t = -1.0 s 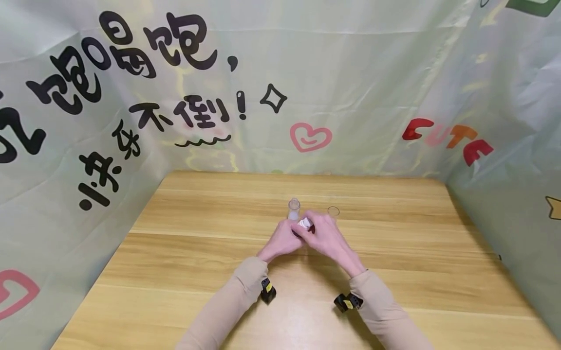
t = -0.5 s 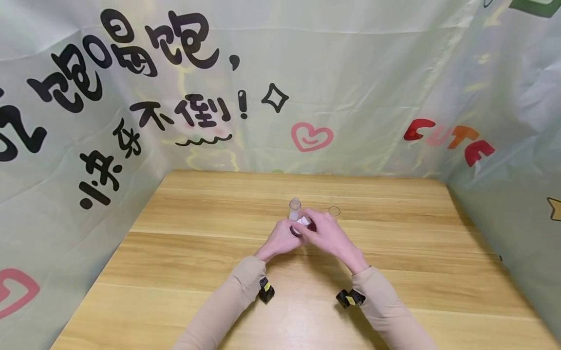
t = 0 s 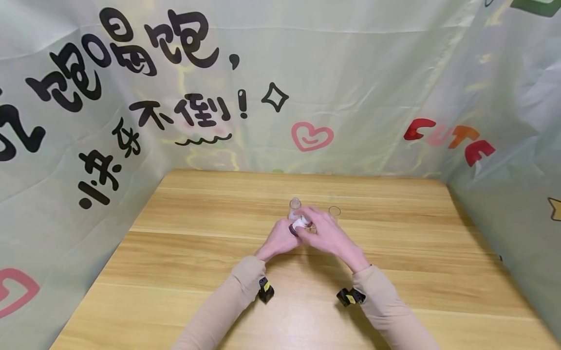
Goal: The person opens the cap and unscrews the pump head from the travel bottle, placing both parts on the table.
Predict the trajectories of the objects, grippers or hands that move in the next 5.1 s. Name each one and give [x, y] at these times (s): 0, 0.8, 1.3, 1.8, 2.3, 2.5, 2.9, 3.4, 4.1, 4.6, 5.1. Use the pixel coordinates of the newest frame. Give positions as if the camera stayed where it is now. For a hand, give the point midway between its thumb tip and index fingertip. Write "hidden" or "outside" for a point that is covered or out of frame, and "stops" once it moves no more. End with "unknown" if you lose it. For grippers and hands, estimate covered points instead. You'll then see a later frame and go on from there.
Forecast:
white pump head: [300, 224] [301, 224] [302, 224] [303, 224] [307, 219] [311, 215] stops
right hand: [299, 223] [301, 226] [300, 225] [300, 225] [304, 221] [309, 218] [312, 215] [314, 215] [315, 221] [313, 221] [312, 210]

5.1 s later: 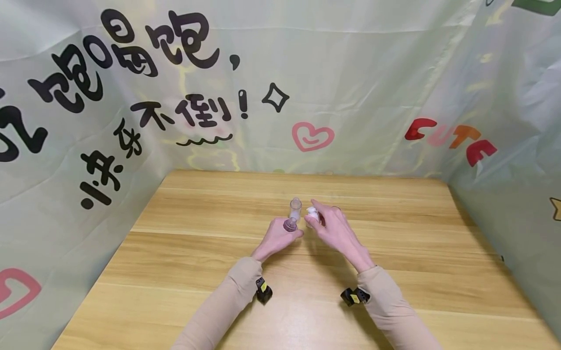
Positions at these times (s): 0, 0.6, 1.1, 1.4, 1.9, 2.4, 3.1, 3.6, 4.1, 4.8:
white pump head: [313, 213] [312, 214] [312, 218] [313, 222] [313, 224] [313, 225] [316, 271] [316, 271] [313, 249] [315, 236]
right hand: [313, 210] [312, 210] [310, 220] [311, 223] [312, 226] [313, 228] [315, 228] [314, 257] [314, 255] [315, 237]

